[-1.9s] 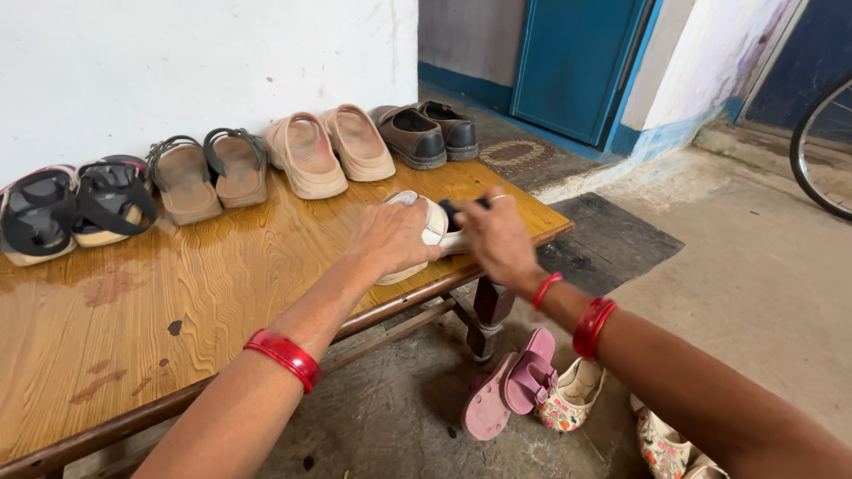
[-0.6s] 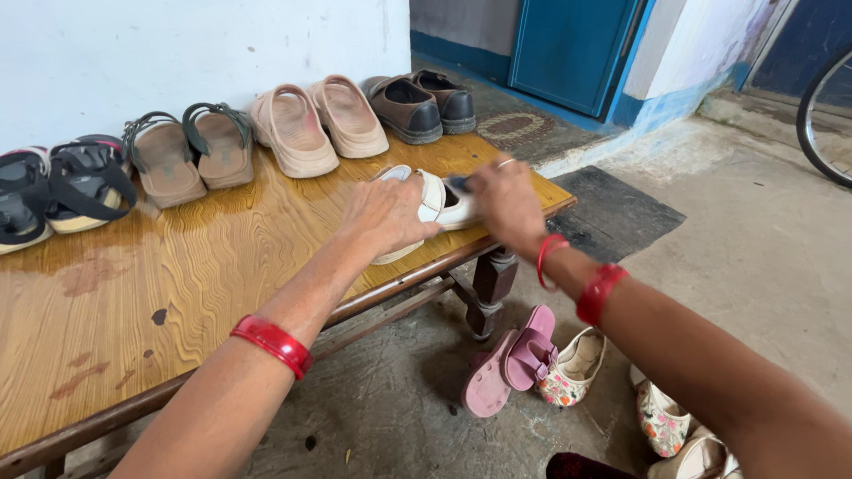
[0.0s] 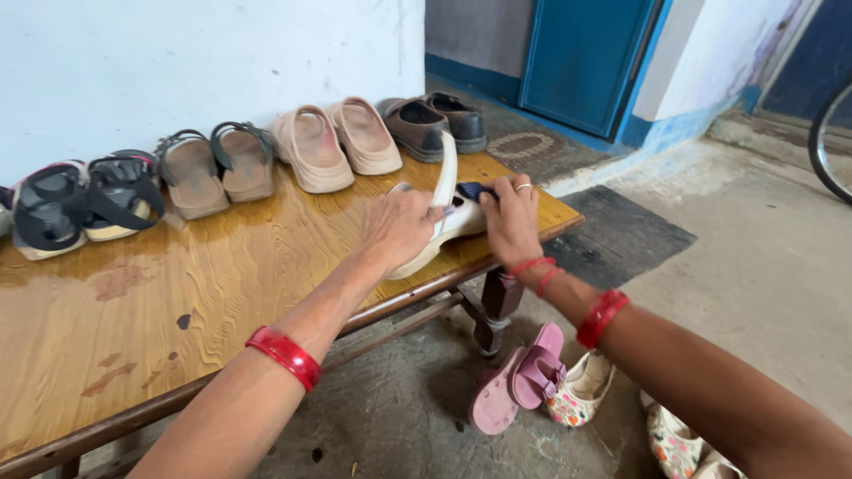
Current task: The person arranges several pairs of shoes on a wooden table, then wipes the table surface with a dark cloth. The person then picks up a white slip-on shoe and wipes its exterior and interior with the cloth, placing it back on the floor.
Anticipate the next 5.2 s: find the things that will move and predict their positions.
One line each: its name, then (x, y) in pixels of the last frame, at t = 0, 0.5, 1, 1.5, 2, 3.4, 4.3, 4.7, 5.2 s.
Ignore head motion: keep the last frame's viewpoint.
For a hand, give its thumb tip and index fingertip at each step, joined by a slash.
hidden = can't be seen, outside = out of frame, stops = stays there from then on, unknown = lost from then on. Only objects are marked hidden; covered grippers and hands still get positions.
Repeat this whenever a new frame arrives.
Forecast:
white slip-on shoe with strap: (450, 221) (429, 239) (429, 238) (439, 238) (437, 239) (437, 235) (454, 224) (462, 224) (467, 214)
dark cloth: (475, 192) (430, 202) (419, 206) (436, 193) (404, 212) hidden (494, 171) (445, 201) (468, 192)
left hand: (440, 210)/(434, 212) (379, 167)/(402, 208) (380, 167)/(410, 200) (388, 163)/(403, 197) (385, 166)/(410, 202) (393, 167)/(396, 215) (439, 293)/(432, 211) (460, 261)/(431, 209) (458, 247)/(424, 198)
right hand: (485, 195)/(487, 187) (442, 198)/(448, 194) (440, 205)/(439, 202) (454, 190)/(450, 188) (428, 226)/(420, 216) (454, 203)/(440, 203) (498, 159)/(498, 156) (449, 207)/(444, 195) (498, 192)/(491, 184)

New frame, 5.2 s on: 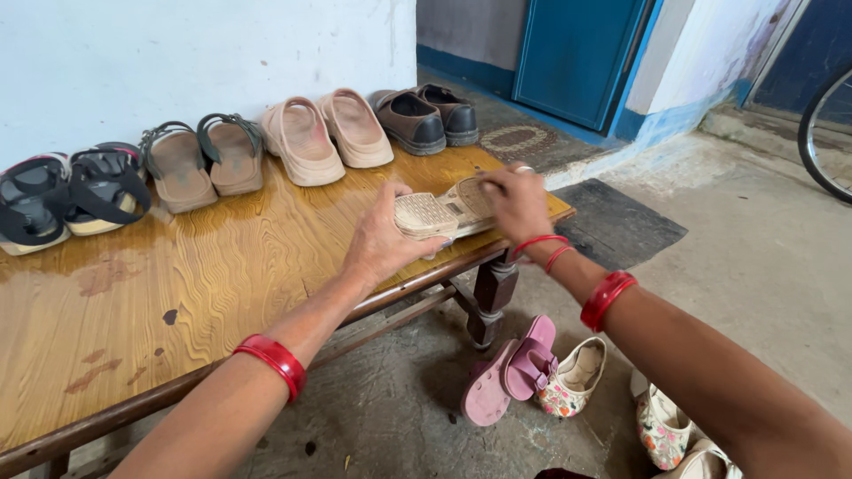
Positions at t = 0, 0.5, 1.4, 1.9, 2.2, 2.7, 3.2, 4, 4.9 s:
dark cloth: (455, 187) (476, 179) (483, 181) (474, 183) (469, 191) (459, 208) (454, 206) (460, 229) (472, 196)
right hand: (485, 187)/(478, 179) (481, 179)/(477, 172) (487, 190)/(484, 171) (480, 186)/(473, 173) (461, 226)/(445, 212) (456, 209)/(448, 198) (452, 210)/(438, 191) (467, 237)/(457, 223) (468, 198)/(466, 188)

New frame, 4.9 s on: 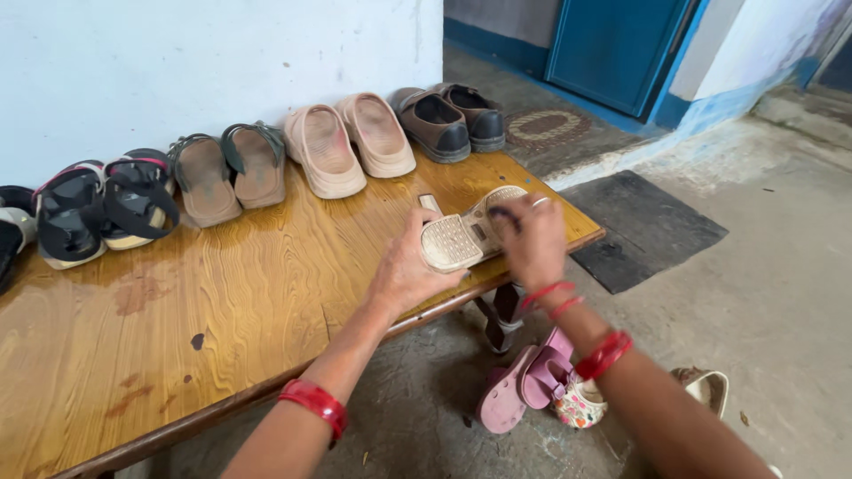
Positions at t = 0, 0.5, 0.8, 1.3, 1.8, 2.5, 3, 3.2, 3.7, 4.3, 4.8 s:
white slip-on shoe with strap: (477, 232) (472, 238) (460, 237) (475, 235) (476, 235) (460, 236) (452, 247) (437, 243) (449, 236) (448, 242) (442, 240)
dark cloth: (502, 216) (519, 214) (518, 210) (517, 204) (532, 204) (457, 217) (449, 194) (434, 200) (398, 208) (402, 197) (467, 161)
left hand: (466, 269)/(437, 218) (457, 280)/(431, 228) (456, 278)/(431, 230) (459, 283)/(435, 230) (458, 281)/(433, 229) (458, 278)/(429, 229) (434, 240)/(403, 222) (417, 237)/(391, 220) (407, 231)/(386, 217) stops
right hand: (497, 217)/(495, 206) (509, 212)/(512, 200) (463, 226)/(452, 212) (513, 205)/(509, 191) (524, 201)/(518, 191) (465, 219)/(456, 209) (448, 201)/(441, 187) (450, 207)/(434, 195) (422, 214)/(409, 197) (413, 197)/(409, 180) (466, 170)/(465, 158)

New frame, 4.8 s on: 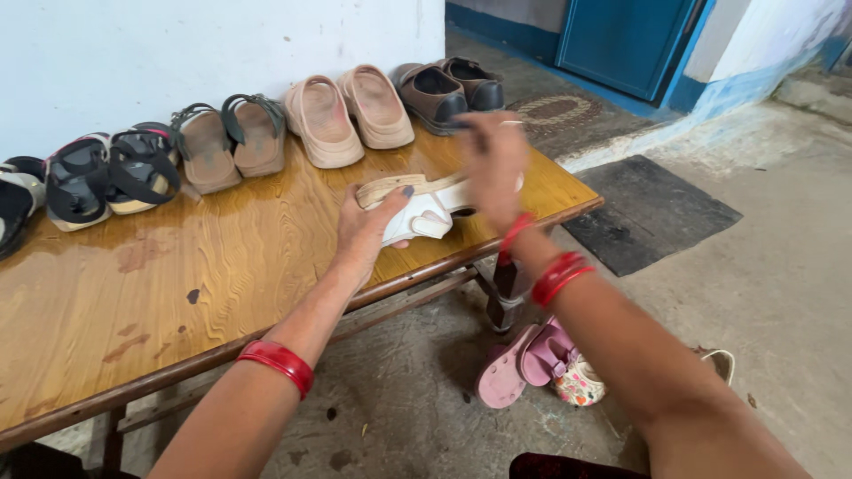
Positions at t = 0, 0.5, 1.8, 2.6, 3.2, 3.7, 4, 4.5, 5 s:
white slip-on shoe with strap: (437, 206) (436, 204) (439, 199) (444, 195) (443, 195) (453, 188) (440, 190) (433, 192) (454, 187)
dark cloth: (461, 126) (509, 144) (518, 149) (463, 131) (491, 144) (382, 179) (487, 142) hidden hidden
left hand: (403, 191)/(380, 185) (405, 194)/(383, 188) (407, 189)/(385, 183) (418, 219)/(392, 175) (424, 218)/(394, 182) (416, 213)/(385, 178) stops
right hand: (460, 136)/(458, 123) (504, 138)/(500, 130) (520, 139)/(518, 130) (458, 127)/(454, 122) (497, 143)/(486, 145) (395, 206)/(378, 188) (491, 141)/(485, 138) (426, 174)/(416, 163) (387, 210)/(363, 184)

